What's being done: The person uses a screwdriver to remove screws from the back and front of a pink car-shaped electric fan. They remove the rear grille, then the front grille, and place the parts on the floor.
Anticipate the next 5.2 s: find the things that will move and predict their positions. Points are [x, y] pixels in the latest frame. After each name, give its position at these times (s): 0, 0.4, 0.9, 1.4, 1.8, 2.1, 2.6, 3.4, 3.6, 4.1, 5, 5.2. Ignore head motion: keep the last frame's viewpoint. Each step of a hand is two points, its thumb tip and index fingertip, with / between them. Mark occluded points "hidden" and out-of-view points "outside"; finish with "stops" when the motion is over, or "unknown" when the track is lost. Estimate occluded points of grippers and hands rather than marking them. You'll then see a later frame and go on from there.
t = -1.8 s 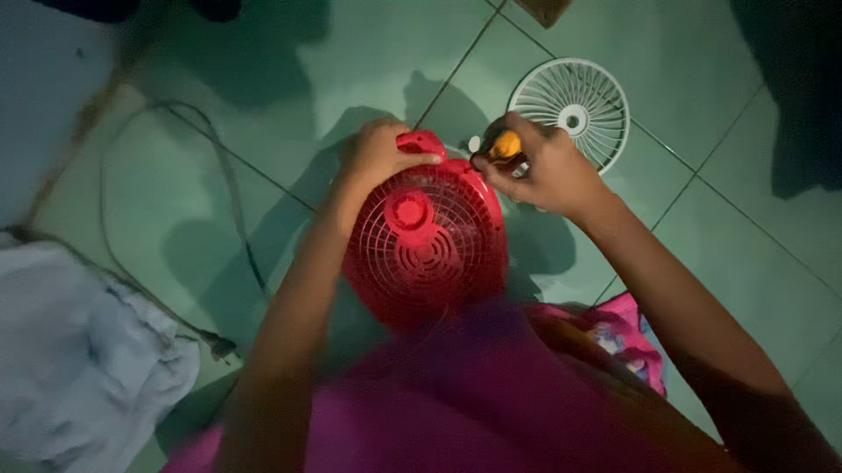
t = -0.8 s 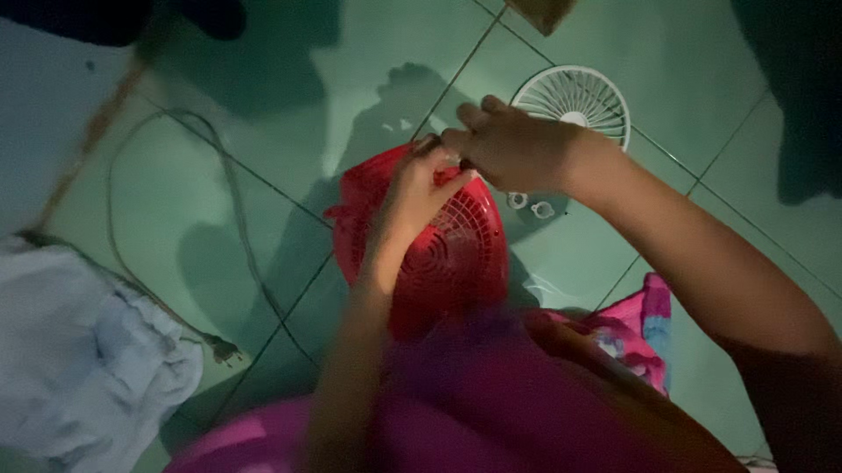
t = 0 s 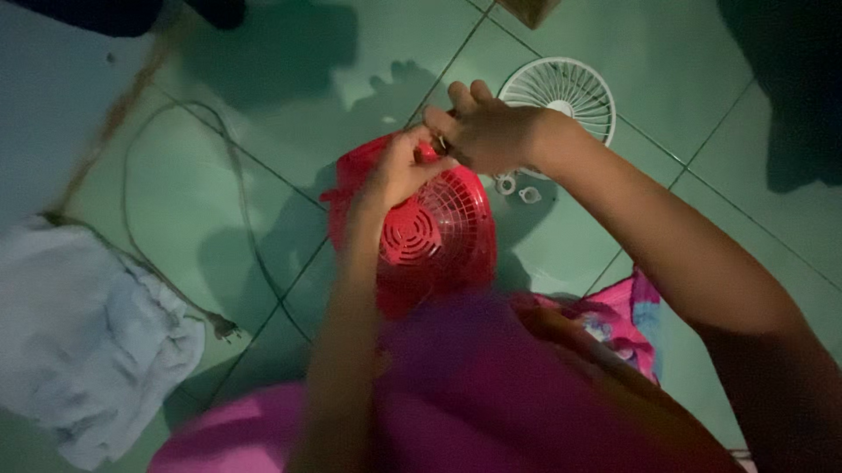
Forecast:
black and orange screwdriver: [443, 143] [453, 145] [446, 143] [446, 126] [446, 149] [443, 142] [454, 156] [470, 151] [467, 159] [478, 167] [495, 173] [498, 174]
left hand: [450, 166]/[437, 148] [467, 148]/[448, 126] [464, 145]/[443, 110] [465, 139]/[442, 115] [463, 143]/[440, 125] [459, 158]/[452, 137] [468, 164]/[437, 134] [495, 147]/[463, 136] [445, 160]/[439, 139] [437, 157]/[399, 137] [435, 155]/[394, 123] [434, 154]/[396, 123]
right hand: [461, 164]/[439, 126] [474, 149]/[457, 125] [466, 140]/[456, 131] [448, 139]/[438, 116] [442, 136]/[443, 123] [481, 163]/[440, 127] [439, 140]/[482, 152] [472, 131]/[489, 129] [466, 154]/[483, 130] [490, 187]/[465, 179] [509, 209]/[495, 184] [508, 185]/[530, 160]

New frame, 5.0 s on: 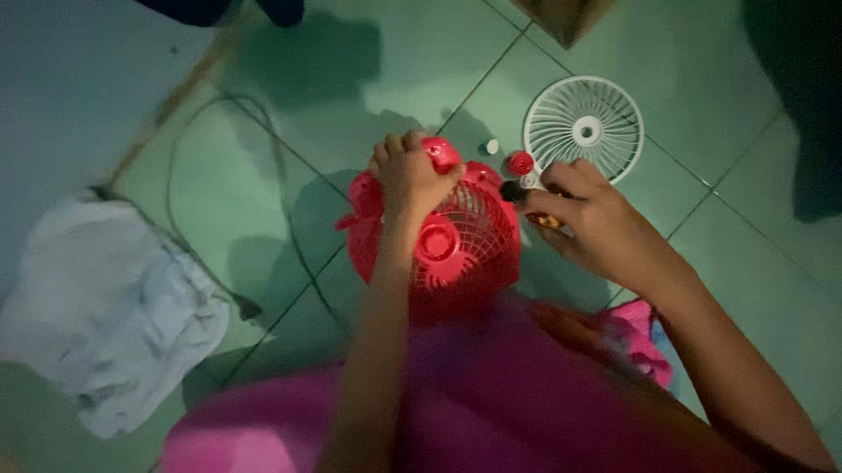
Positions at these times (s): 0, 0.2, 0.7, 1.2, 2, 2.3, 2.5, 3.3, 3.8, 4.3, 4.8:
pink electric fan: [435, 234] [433, 235] [433, 232] [433, 232] [432, 230] [432, 229] [433, 229] [430, 229] [433, 240] [446, 264] [451, 265]
black and orange screwdriver: [524, 200] [524, 198] [520, 198] [515, 193] [515, 198] [522, 201] [535, 210] [585, 213] [588, 191] [535, 186] [514, 195]
left hand: [459, 171]/[420, 136] [458, 170]/[422, 136] [459, 170]/[421, 134] [463, 167]/[426, 131] [464, 167]/[427, 129] [466, 168]/[430, 129] [468, 169]/[432, 128] [452, 169]/[420, 130] [461, 196]/[429, 148] [496, 256]/[469, 201] [509, 261]/[488, 205]
right hand: [535, 237]/[523, 211] [535, 211]/[558, 186] [549, 237]/[513, 216] [543, 223]/[524, 194] [540, 233]/[512, 212] [523, 229]/[542, 197] [535, 235]/[544, 195] [612, 214]/[611, 210] [574, 216]/[557, 210] [533, 231]/[510, 216] [532, 241]/[514, 228]

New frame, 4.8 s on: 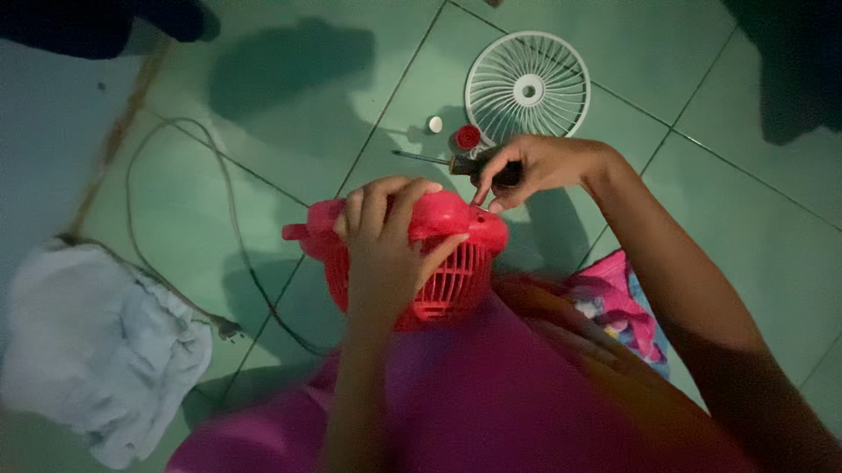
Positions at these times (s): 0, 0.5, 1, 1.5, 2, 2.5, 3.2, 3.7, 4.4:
pink electric fan: [405, 254] [406, 252] [407, 251] [406, 250] [403, 249] [402, 250] [402, 252] [406, 239] [401, 217]
black and orange screwdriver: [471, 168] [465, 163] [472, 173] [471, 169] [466, 175] [485, 166] [480, 167] [497, 166] [567, 200]
left hand: [466, 240]/[431, 187] [467, 240]/[433, 187] [469, 238]/[435, 185] [468, 236]/[434, 186] [466, 235]/[429, 184] [461, 230]/[425, 182] [463, 235]/[428, 185] [468, 222]/[434, 168] [430, 181]/[451, 145]
right hand: [496, 213]/[478, 203] [502, 216]/[483, 207] [486, 209]/[475, 206] [491, 213]/[472, 205] [497, 218]/[485, 211] [496, 223]/[472, 200] [482, 204]/[475, 201] [495, 195]/[494, 206] [570, 194]/[573, 188]

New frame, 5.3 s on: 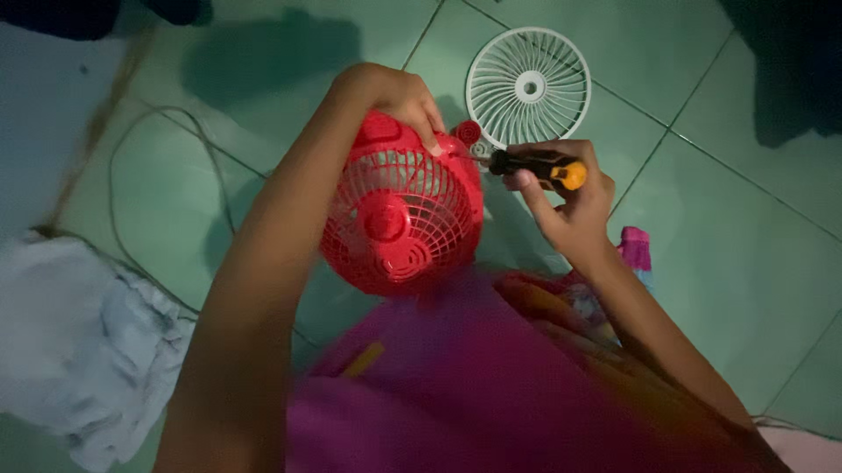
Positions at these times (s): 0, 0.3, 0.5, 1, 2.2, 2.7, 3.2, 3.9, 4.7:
black and orange screwdriver: [521, 166] [493, 178] [476, 168] [473, 155] [483, 168] [480, 161] [493, 167] [493, 172] [490, 175]
left hand: [432, 162]/[439, 133] [426, 163]/[433, 130] [424, 160]/[430, 134] [424, 158]/[424, 134] [419, 162]/[422, 134] [423, 163]/[418, 139] [429, 163]/[427, 137] stops
right hand: [523, 171]/[541, 148] [478, 194]/[494, 158] [456, 179]/[481, 158] [490, 182]/[476, 146] [485, 190]/[527, 167] [523, 185]/[485, 157] [490, 186]/[518, 164] [501, 185]/[526, 169] [486, 196]/[508, 170]

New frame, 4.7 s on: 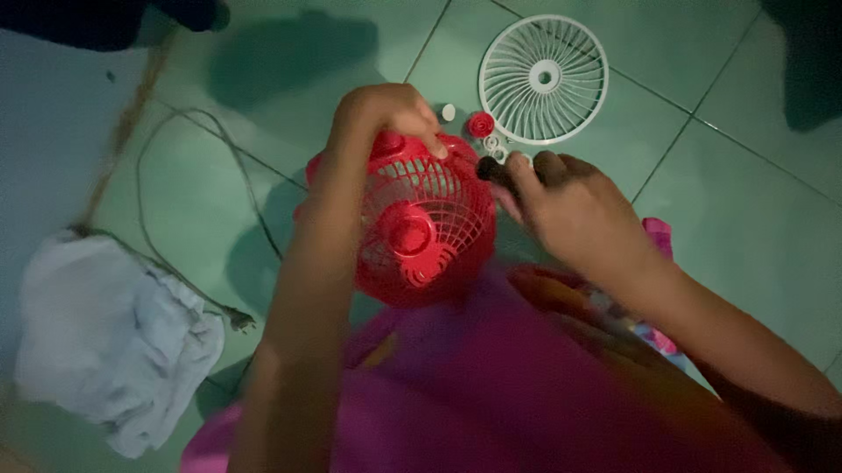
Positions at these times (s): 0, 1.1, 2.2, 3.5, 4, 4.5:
right hand: [494, 194]/[517, 167] [548, 194]/[507, 165] [552, 183]/[513, 183] [515, 179]/[541, 161] [542, 201]/[506, 183] [529, 214]/[496, 184]

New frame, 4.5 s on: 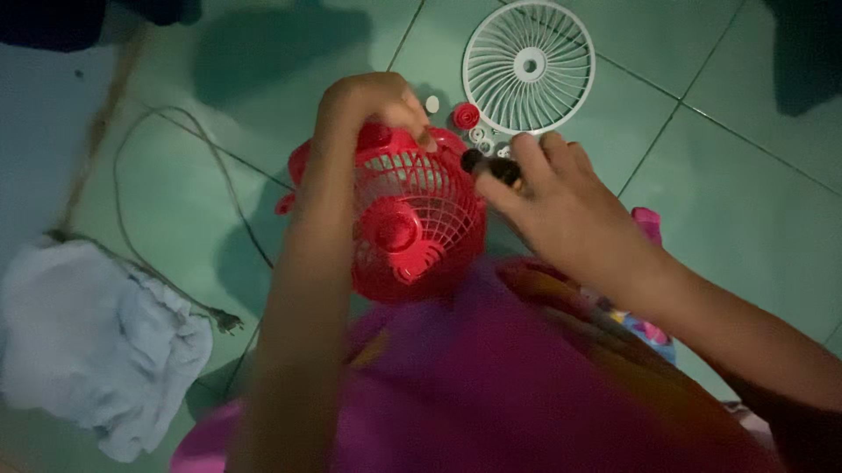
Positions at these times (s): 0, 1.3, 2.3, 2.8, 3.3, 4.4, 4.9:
black and orange screwdriver: [489, 167] [461, 131] [458, 130] [452, 128] [457, 116] [459, 111] [455, 133]
left hand: [428, 156]/[425, 128] [412, 146]/[397, 120] [417, 147]/[397, 123] [423, 146]/[400, 123] [414, 140]/[395, 120] [415, 140]/[395, 117] [422, 144]/[398, 114]
right hand: [522, 203]/[487, 173] [465, 143]/[472, 105] [470, 153]/[460, 114] [448, 146]/[463, 92] [483, 136]/[443, 120] [480, 123]/[423, 114] [446, 121]/[487, 91]

